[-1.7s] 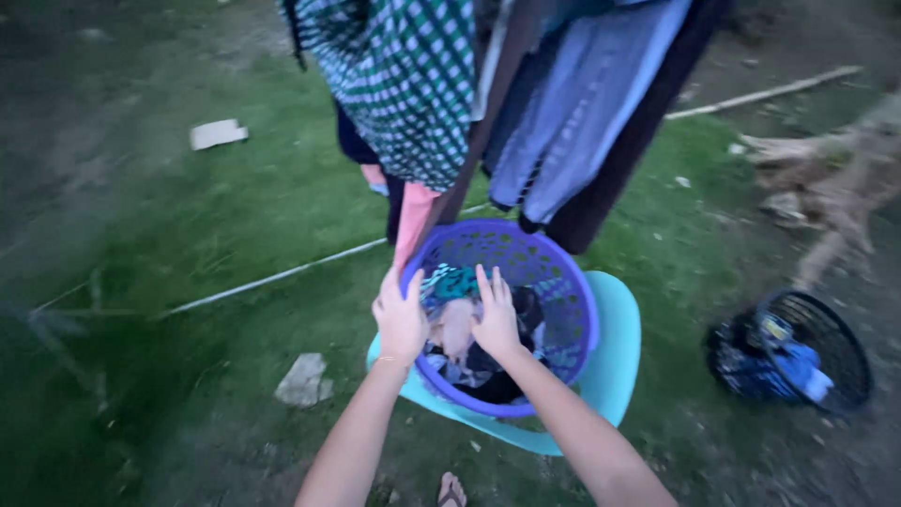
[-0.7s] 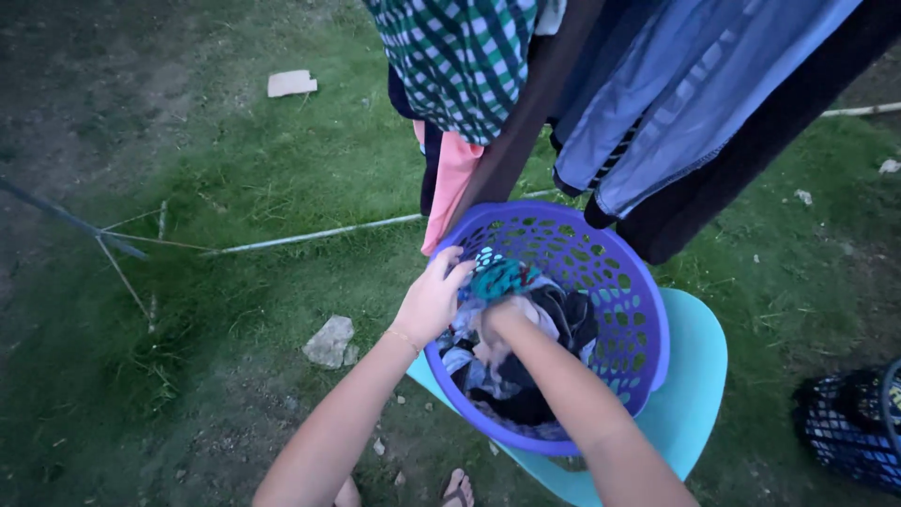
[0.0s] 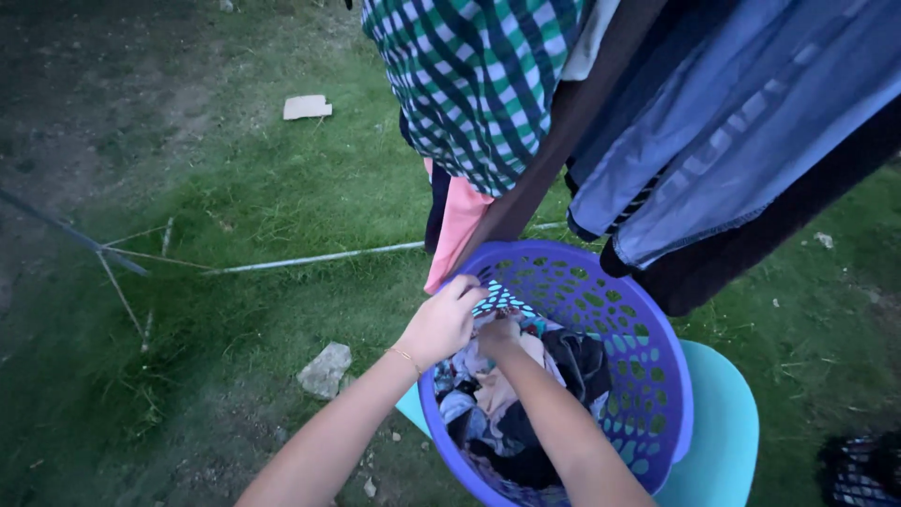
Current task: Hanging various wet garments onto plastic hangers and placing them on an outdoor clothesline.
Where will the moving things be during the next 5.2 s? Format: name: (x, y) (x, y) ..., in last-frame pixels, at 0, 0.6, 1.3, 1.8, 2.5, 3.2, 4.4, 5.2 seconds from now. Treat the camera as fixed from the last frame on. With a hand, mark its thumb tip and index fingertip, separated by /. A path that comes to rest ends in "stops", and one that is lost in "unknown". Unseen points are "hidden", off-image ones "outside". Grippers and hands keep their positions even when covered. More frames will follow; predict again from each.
red patterned tank top: hidden hidden hidden (501, 323) (499, 330) (222, 347) outside outside
left hand: (469, 311)/(486, 293) (472, 315)/(486, 297) (467, 313)/(479, 298) (465, 321)/(477, 305) (454, 309)/(473, 319) (154, 375)/(173, 322) outside outside
right hand: (481, 342)/(486, 324) (481, 323)/(487, 316) (491, 313)/(501, 313) (506, 315)/(506, 321) (533, 309)/(535, 263) (324, 236)/(272, 234) outside outside

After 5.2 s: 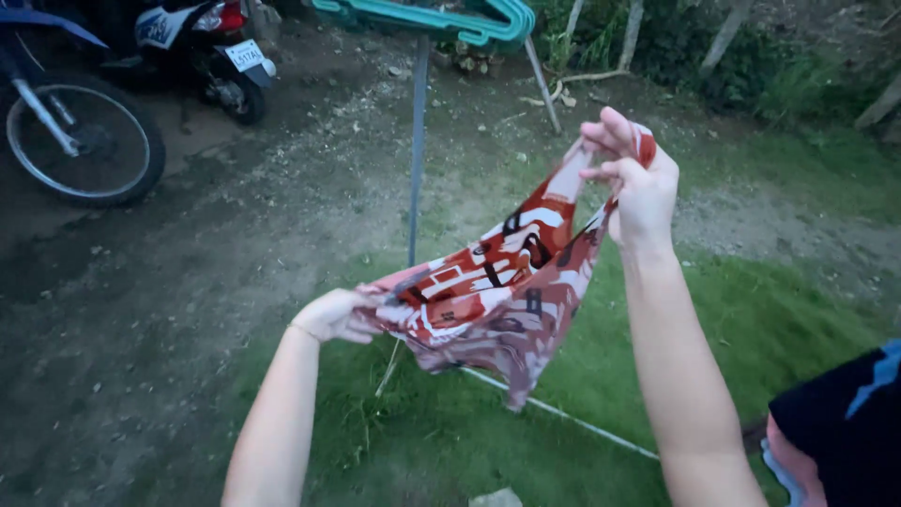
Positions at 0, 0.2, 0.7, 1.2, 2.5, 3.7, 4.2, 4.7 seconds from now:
red patterned tank top: (500, 293) (477, 290) (427, 296) (391, 275) (392, 208) (416, 307) (455, 302) (452, 309)
teal plastic hanger: hidden hidden hidden hidden (421, 12) (478, 199) (481, 170) (504, 219)
left hand: (378, 299)/(382, 305) (371, 241)/(368, 257) (347, 173)/(350, 171) (306, 114)/(318, 135) (333, 98)/(338, 83) (424, 202)/(442, 196) (428, 171)/(429, 174) (452, 205)/(455, 204)
right hand: (610, 165)/(609, 113) (614, 161)/(612, 121) (544, 186)/(545, 189) (508, 174)/(527, 170) (485, 22)/outside (530, 223)/(546, 206) (653, 324)/(666, 307) (583, 239)/(592, 236)

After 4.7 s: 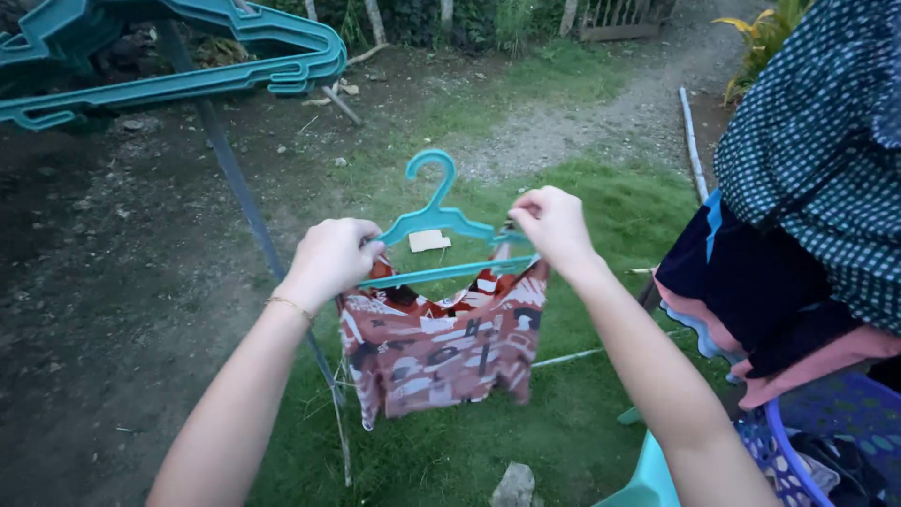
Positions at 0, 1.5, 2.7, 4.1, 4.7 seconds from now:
red patterned tank top: (439, 345) (499, 357) (793, 268) outside outside
teal plastic hanger: (436, 232) (534, 192) outside hidden hidden
left hand: (380, 247)/(380, 243) (467, 214)/(453, 214) (838, 96)/(799, 1) (843, 341)/(895, 303) (816, 415)/(866, 382)
right hand: (513, 213)/(517, 207) (585, 217)/(603, 187) outside (840, 377)/outside (874, 473)/outside

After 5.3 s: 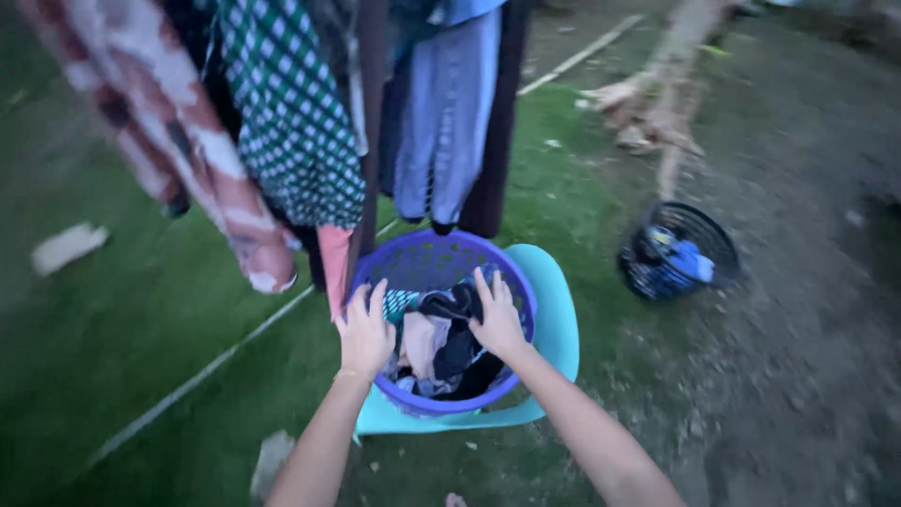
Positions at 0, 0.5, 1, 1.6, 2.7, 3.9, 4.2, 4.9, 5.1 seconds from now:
lavender floral tank top: hidden hidden (470, 310) (472, 303) (350, 407) outside outside outside outside
left hand: (386, 324)/(381, 281) (403, 328)/(406, 294) (416, 331)/(416, 295) (417, 330)/(419, 296) (269, 415)/(298, 400) outside unknown
right hand: (473, 323)/(478, 267) (454, 337)/(435, 289) (470, 340)/(467, 329) (478, 318)/(485, 296) (376, 346)/(361, 343) outside outside outside outside

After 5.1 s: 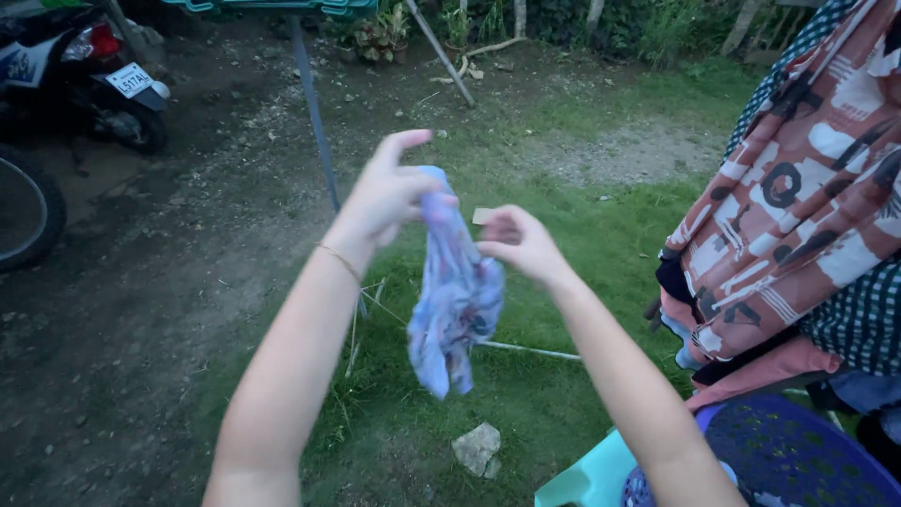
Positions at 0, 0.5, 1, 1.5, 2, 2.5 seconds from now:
lavender floral tank top: (450, 289) (438, 296) (457, 320) (415, 257) (387, 281) (384, 284)
left hand: (437, 187)/(426, 138) (455, 287)/(433, 229) (320, 233)/(324, 241) (343, 172)/(330, 133) (271, 150)/(262, 131) (271, 158)/(278, 155)
right hand: (479, 247)/(484, 224) (456, 140)/(439, 131) (545, 158)/(537, 169) (522, 202)/(534, 151) (526, 140)/(528, 111) (484, 157)/(485, 145)

